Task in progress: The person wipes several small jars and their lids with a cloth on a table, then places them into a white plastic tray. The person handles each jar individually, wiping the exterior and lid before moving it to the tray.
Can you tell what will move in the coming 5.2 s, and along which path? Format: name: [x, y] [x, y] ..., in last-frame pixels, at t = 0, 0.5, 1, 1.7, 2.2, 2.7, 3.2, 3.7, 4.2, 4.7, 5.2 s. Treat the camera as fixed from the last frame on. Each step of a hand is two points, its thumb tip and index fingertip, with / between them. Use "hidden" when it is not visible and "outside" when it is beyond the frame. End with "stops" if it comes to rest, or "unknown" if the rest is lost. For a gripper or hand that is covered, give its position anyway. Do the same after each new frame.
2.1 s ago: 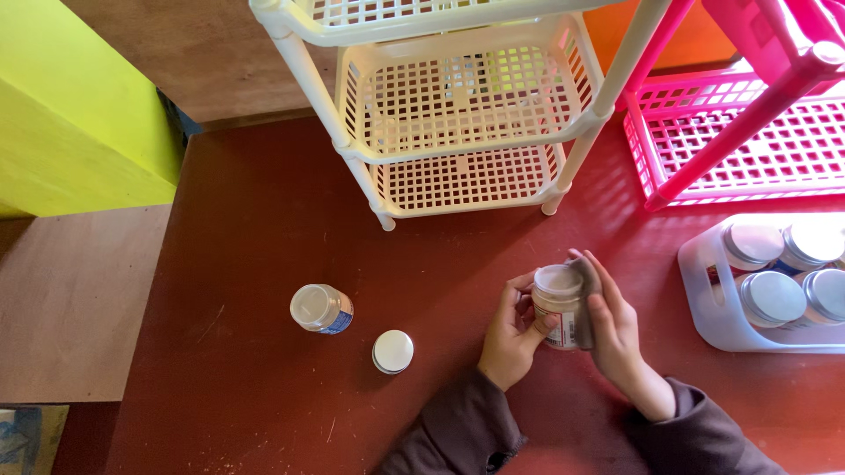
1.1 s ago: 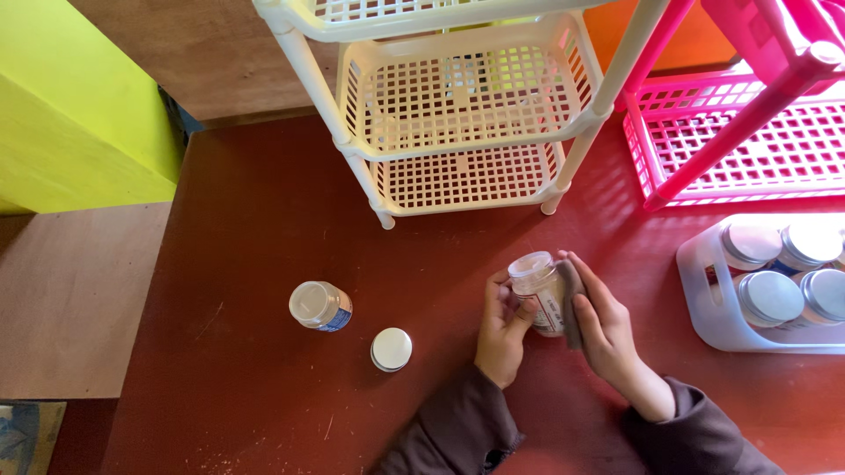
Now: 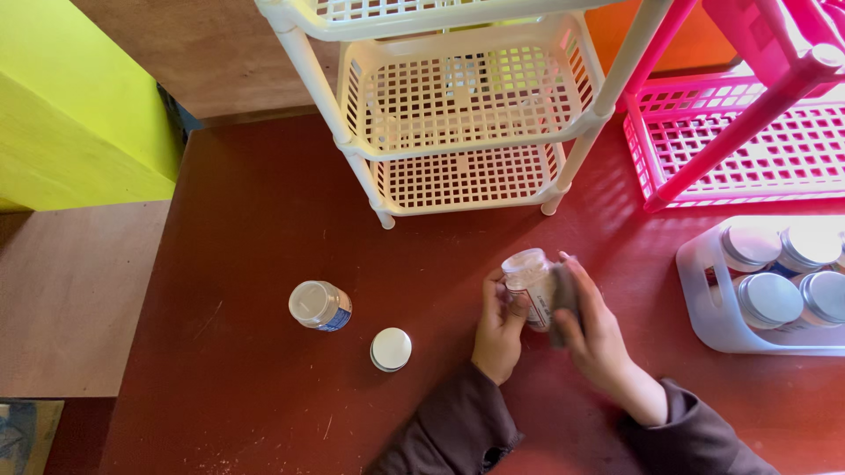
small clear jar of beige powder: [533, 289] [535, 290] [549, 299] [551, 300] [554, 299] [555, 307] [554, 305] [552, 302] [551, 302] [552, 301] [536, 293]
gray-brown wiping cloth: [561, 301] [565, 302] [577, 301] [574, 304] [576, 302] [579, 300] [579, 300] [577, 299] [575, 299] [577, 299] [566, 297]
left hand: [523, 293]/[516, 270] [517, 293]/[520, 270] [537, 303]/[532, 270] [548, 307]/[538, 269] [555, 314]/[542, 271] [557, 319]/[544, 273] [555, 316]/[542, 273] [551, 313]/[545, 271] [550, 312]/[541, 271] [549, 315]/[540, 271] [537, 304]/[524, 271]
right hand: [558, 310]/[570, 261] [567, 310]/[573, 264] [576, 304]/[583, 257] [575, 307]/[571, 270] [568, 316]/[566, 285] [583, 306]/[585, 268] [583, 308]/[584, 269] [581, 309]/[584, 267] [581, 309]/[580, 270] [579, 310]/[585, 268] [565, 310]/[571, 265]

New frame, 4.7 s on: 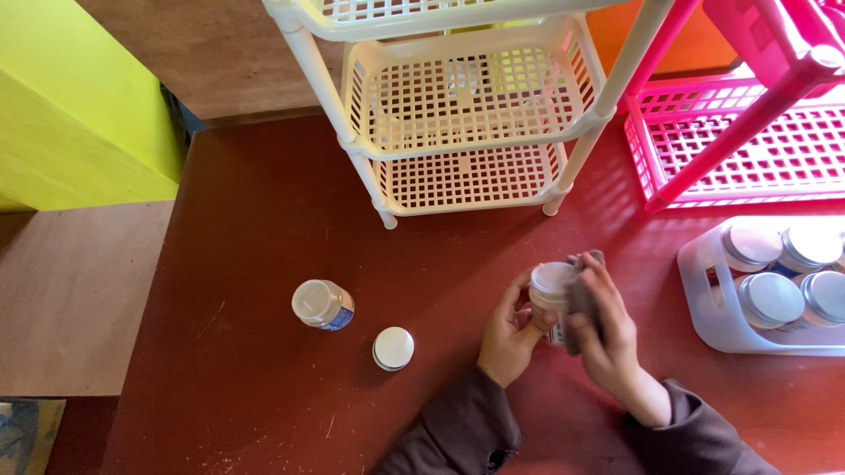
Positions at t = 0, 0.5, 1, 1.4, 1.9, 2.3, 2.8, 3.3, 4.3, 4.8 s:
small clear jar of beige powder: [553, 301] [538, 293] [539, 294] [559, 305] [566, 310] [570, 314] [569, 316] [569, 316] [547, 308] [549, 309]
gray-brown wiping cloth: [578, 298] [567, 297] [566, 299] [587, 300] [594, 300] [596, 302] [597, 303] [597, 303] [568, 304] [570, 302]
right hand: [580, 310]/[586, 268] [566, 309]/[572, 265] [567, 314]/[572, 270] [593, 291]/[583, 252] [602, 289]/[590, 253] [606, 296]/[591, 259] [606, 289]/[586, 258] [605, 289]/[588, 256] [560, 326]/[553, 296] [566, 320]/[567, 287]

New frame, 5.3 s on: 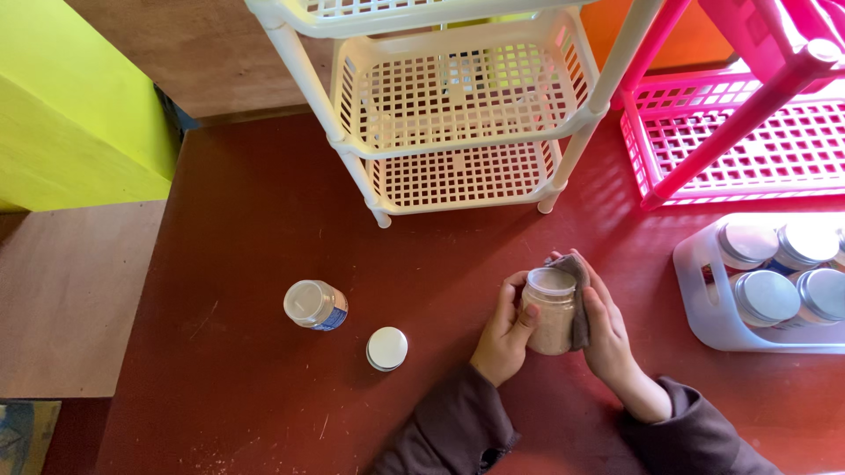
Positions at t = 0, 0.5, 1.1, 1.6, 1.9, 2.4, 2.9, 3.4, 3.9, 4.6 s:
small clear jar of beige powder: [551, 311] [545, 309] [541, 306] [532, 301] [520, 290] [522, 297] [534, 308] [539, 307] [547, 313] [541, 308]
gray-brown wiping cloth: [578, 298] [574, 297] [571, 298] [560, 304] [539, 303] [547, 302] [566, 303] [571, 303] [581, 304] [566, 307]
left hand: [531, 304]/[536, 276] [528, 302]/[532, 277] [523, 299]/[527, 276] [509, 297]/[520, 274] [503, 298]/[508, 277] [498, 298]/[513, 279] [532, 315]/[529, 276] [536, 314]/[531, 275] [551, 327]/[544, 279] [553, 310]/[537, 278]
right hand: [587, 289]/[571, 252] [575, 298]/[575, 256] [568, 302]/[576, 256] [558, 314]/[566, 264] [528, 342]/[525, 308] [539, 335]/[548, 293] [571, 312]/[572, 266] [580, 305]/[575, 262] [589, 302]/[574, 263] [568, 325]/[563, 286]

